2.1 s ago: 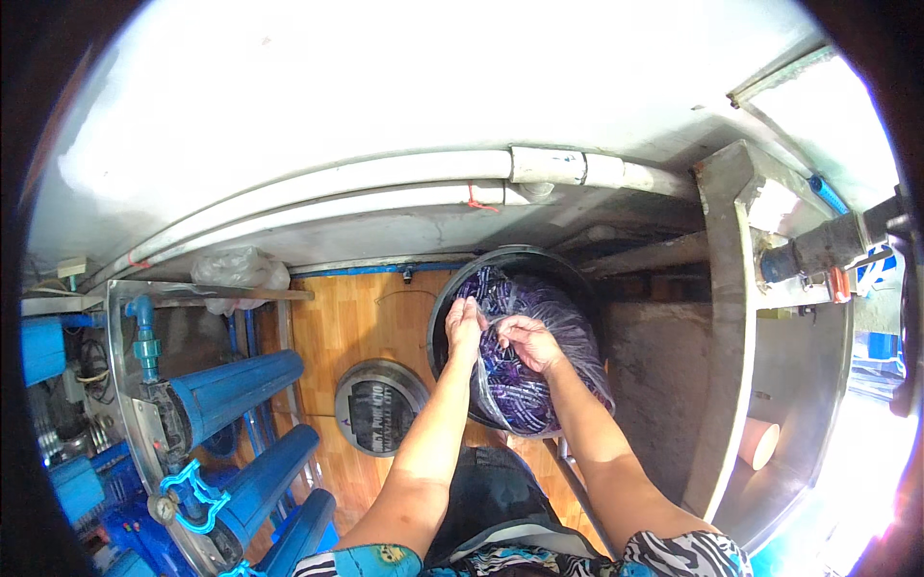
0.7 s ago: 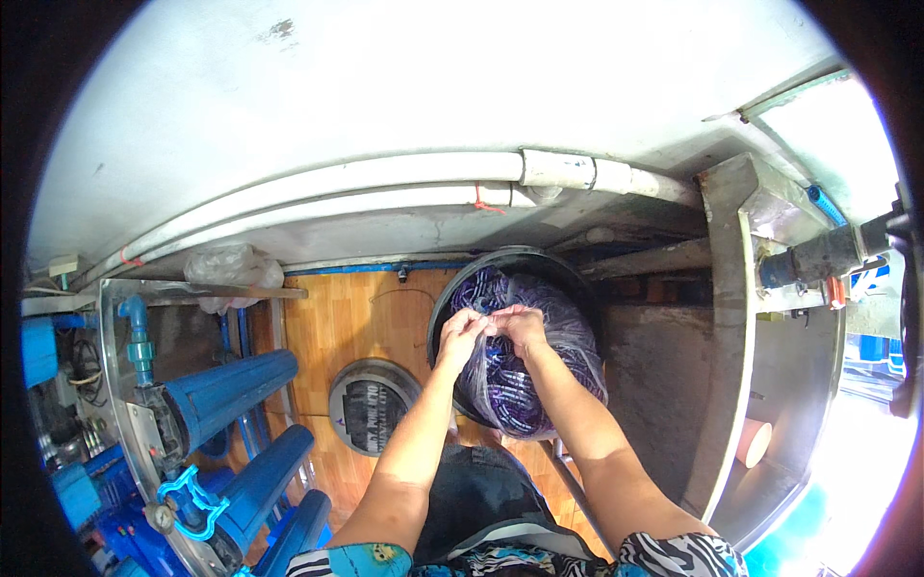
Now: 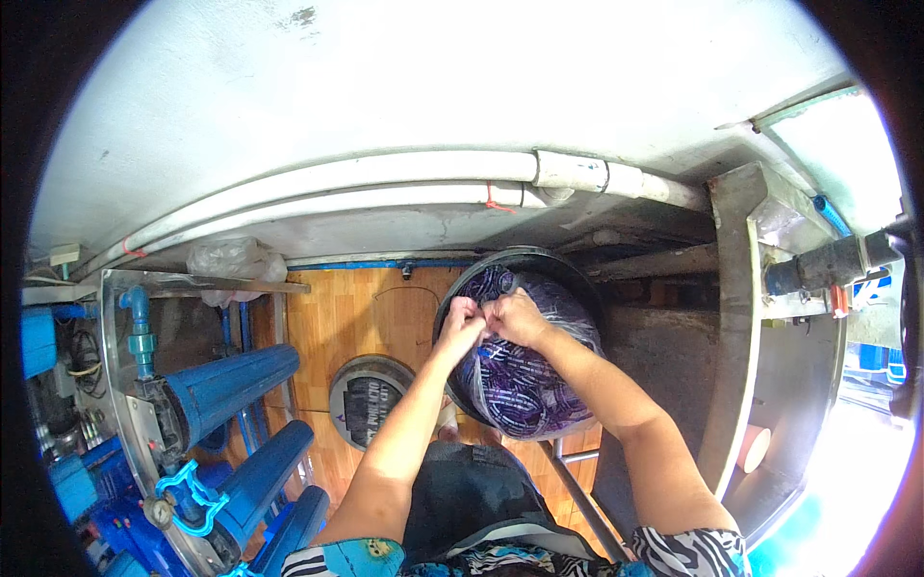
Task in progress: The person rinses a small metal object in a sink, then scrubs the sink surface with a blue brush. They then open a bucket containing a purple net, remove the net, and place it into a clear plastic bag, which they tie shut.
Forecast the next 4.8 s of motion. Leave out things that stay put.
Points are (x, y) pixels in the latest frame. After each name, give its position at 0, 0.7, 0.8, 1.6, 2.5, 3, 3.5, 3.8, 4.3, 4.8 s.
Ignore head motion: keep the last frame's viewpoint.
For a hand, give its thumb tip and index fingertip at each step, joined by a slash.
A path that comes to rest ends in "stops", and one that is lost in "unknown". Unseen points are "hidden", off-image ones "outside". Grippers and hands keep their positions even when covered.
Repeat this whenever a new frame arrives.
left hand: (484, 322)/(472, 304) (491, 325)/(485, 332) (488, 324)/(485, 332) (488, 315)/(489, 313) (504, 328)/(498, 322) (489, 311)/(488, 309) (470, 297)/(474, 304) (490, 319)/(478, 312) (491, 324)/(489, 318) (492, 328)/(484, 310)
right hand: (490, 327)/(489, 325) (497, 322)/(493, 313) (495, 320)/(492, 311) (514, 308)/(517, 292) (500, 318)/(496, 307) (504, 314)/(497, 304) (498, 324)/(497, 322) (498, 326)/(495, 322) (501, 321)/(498, 324) (504, 312)/(499, 307)

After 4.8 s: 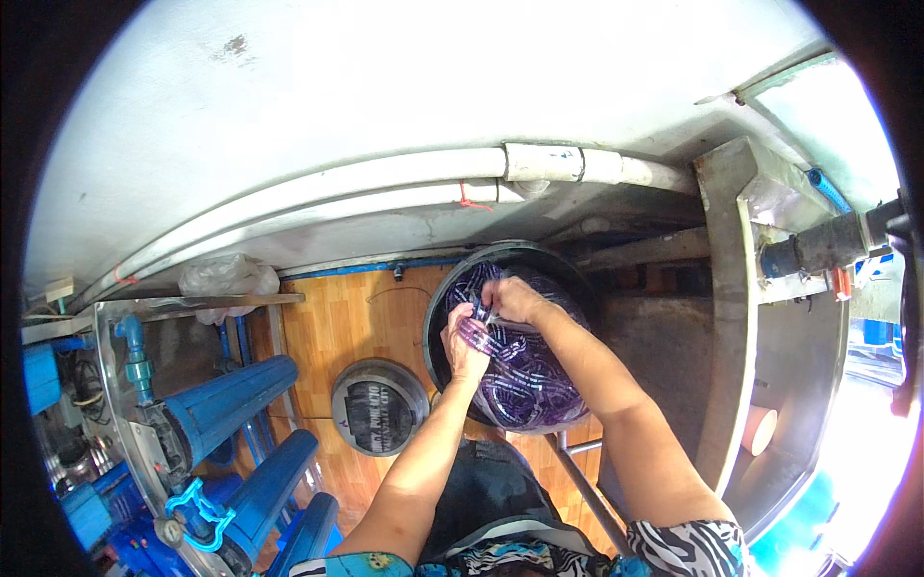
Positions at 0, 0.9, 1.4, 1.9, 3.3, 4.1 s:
clear bag of purple netting: (521, 353) (519, 338) (511, 334) (516, 337) (518, 342) (509, 332)
left hand: (483, 325)/(474, 308) (541, 397)/(542, 382) (539, 386)/(536, 376) (517, 396)/(528, 369) (569, 416)/(554, 357) (540, 373)/(539, 371)
right hand: (495, 308)/(489, 304) (580, 389)/(592, 384) (552, 389)/(571, 390) (566, 364)/(582, 366) (582, 373)/(580, 375) (527, 388)/(526, 354)

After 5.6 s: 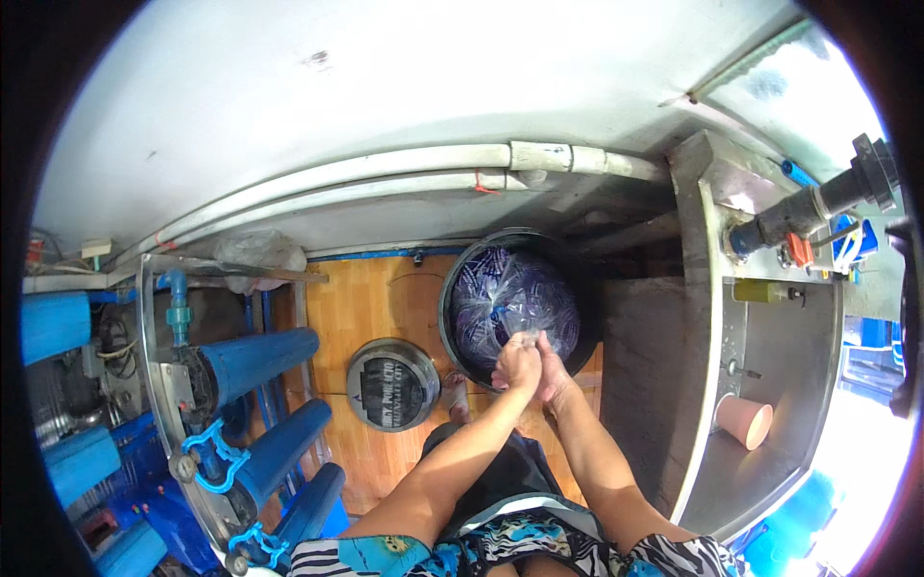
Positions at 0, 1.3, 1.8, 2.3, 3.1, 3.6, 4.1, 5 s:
left hand: (530, 336)/(527, 339) (527, 375)/(542, 366) (537, 356)/(538, 343) (524, 345)/(523, 349) (517, 352)/(507, 357) (463, 342)/(463, 336) (462, 344)/(467, 333) (452, 347)/(458, 343)
right hand: (544, 331)/(502, 352) (530, 342)/(530, 340) (505, 334)/(501, 329) (541, 338)/(535, 368) (538, 334)/(540, 330) (518, 328)/(514, 318) (519, 330)/(503, 322) (527, 346)/(509, 334)

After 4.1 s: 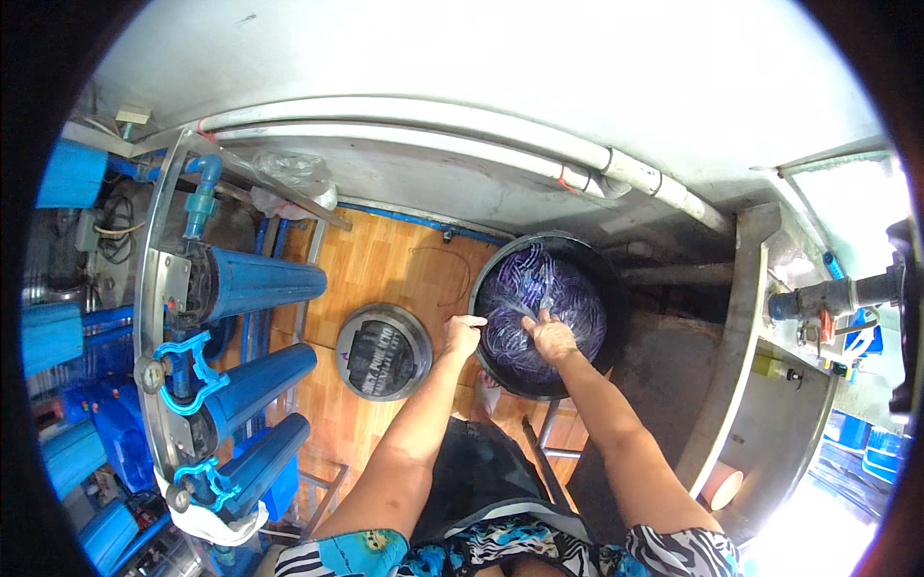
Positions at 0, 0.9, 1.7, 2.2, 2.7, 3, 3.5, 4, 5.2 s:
clear bag of purple netting: (541, 313) (537, 313) (550, 315) (550, 310) (529, 313) (551, 292) (530, 308) (536, 303) (535, 295)
left hand: (476, 330)/(484, 321) (467, 330)/(474, 328) (484, 343)/(473, 332) (471, 326)/(460, 317) (475, 346)/(454, 332) (488, 329)/(471, 304) (474, 350)/(456, 332) (470, 316)/(462, 290) (405, 331)/(403, 322)
right hand: (538, 333)/(524, 321) (551, 348)/(537, 332) (573, 353)/(565, 338) (601, 354)/(599, 345) (564, 327)/(568, 312) (574, 338)/(577, 325) (535, 327)/(531, 307) (557, 330)/(562, 315) (585, 277)/(575, 256)

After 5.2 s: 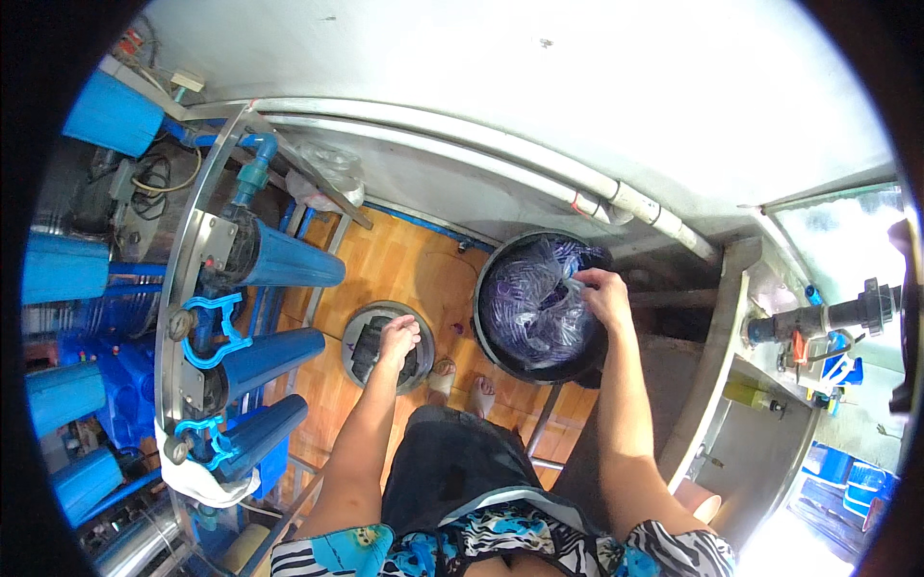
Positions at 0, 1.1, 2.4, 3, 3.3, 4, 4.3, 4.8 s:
large crumpled clear plastic bag: (328, 169) (322, 157) (399, 220) (408, 177) (411, 170) (400, 166) (402, 170) (404, 202)
red and white plastic bag bundle: (310, 193) (310, 193) (310, 193) (310, 193) (310, 193) (314, 191) (316, 217) (385, 259)
left hand: (417, 325)/(415, 318) (369, 179)/(356, 170) (373, 240)/(394, 242) (330, 221)/(338, 224) (300, 195)/(303, 196) (309, 209)/(304, 213) (322, 233)/(310, 236) (383, 271)/(379, 271)
right hand: (587, 293)/(580, 274) (437, 226)/(425, 219) (445, 244)/(434, 222) (470, 219)/(469, 208) (487, 208)/(473, 188) (476, 190)/(471, 178) (480, 197)/(468, 180) (470, 237)/(465, 195)

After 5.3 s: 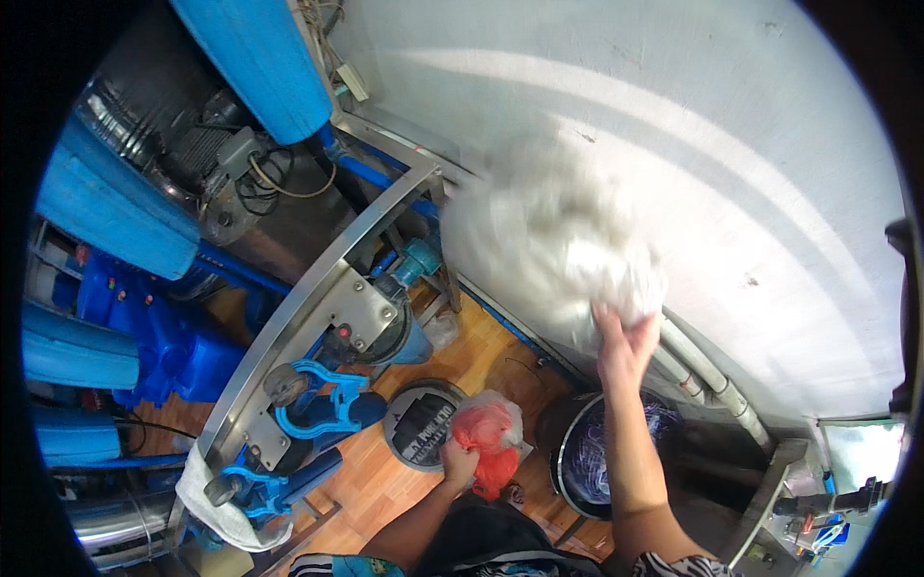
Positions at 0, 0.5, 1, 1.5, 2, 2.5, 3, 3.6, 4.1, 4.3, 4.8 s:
large crumpled clear plastic bag: (552, 245) (405, 107) (418, 124) (427, 130) stops
red and white plastic bag bundle: (488, 440) (507, 452) (478, 425) (486, 414) (528, 486) (510, 483) (442, 449) (414, 428) (426, 430) (432, 426) (495, 413)
small clear plastic bag: (440, 330) (440, 330) (440, 330) (440, 330) (440, 330) (440, 330) (440, 330) (440, 330) (440, 336) (460, 359) (560, 395)
left hand: (475, 446)/(472, 441) (484, 466)/(472, 467) (455, 437)/(442, 438) (470, 413)/(460, 399) (540, 476)/(541, 459) (513, 494)/(515, 455) (444, 460)/(434, 453) (402, 442)/(393, 436) (414, 451)/(406, 442) (434, 444)/(422, 438) (491, 428)/(477, 410)
right hand: (594, 305)/(622, 274) (472, 152)/(461, 124) (458, 172)/(467, 142) (507, 473)/(500, 401) (549, 474)/(552, 444) (510, 482)/(528, 436) (489, 408)/(496, 384) (437, 367)/(431, 357) (438, 355)/(444, 344) (471, 347)/(481, 347) (574, 366)/(571, 363)

